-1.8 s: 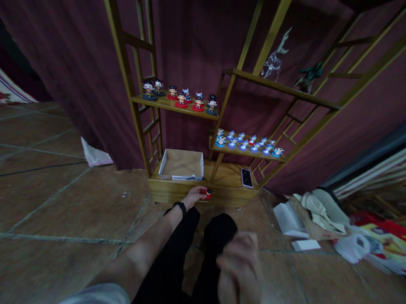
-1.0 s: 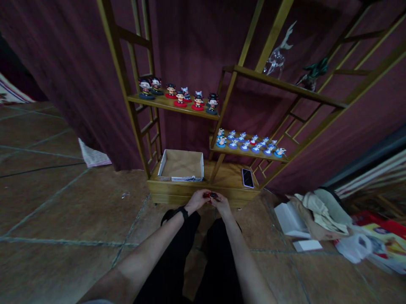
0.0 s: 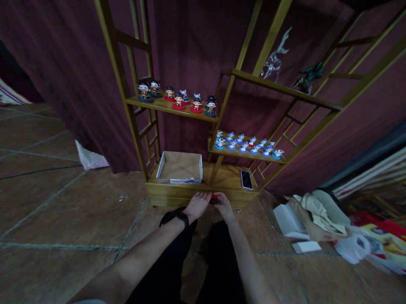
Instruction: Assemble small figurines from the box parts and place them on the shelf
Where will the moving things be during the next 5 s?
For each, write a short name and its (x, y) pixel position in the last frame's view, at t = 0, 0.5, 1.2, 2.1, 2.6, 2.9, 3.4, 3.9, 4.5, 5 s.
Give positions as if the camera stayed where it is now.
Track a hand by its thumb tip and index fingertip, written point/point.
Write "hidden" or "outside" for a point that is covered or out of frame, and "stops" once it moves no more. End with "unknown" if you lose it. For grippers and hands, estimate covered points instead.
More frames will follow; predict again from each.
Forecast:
left hand: (207, 202)/(212, 195) (208, 203)/(213, 198) (207, 203)/(212, 199) (214, 199)/(214, 197) (215, 201)/(216, 196) (215, 200)/(215, 196) (215, 200)/(213, 196) stops
right hand: (214, 204)/(215, 196) (213, 205)/(215, 198) (213, 205)/(215, 197) (215, 197)/(213, 195) stops

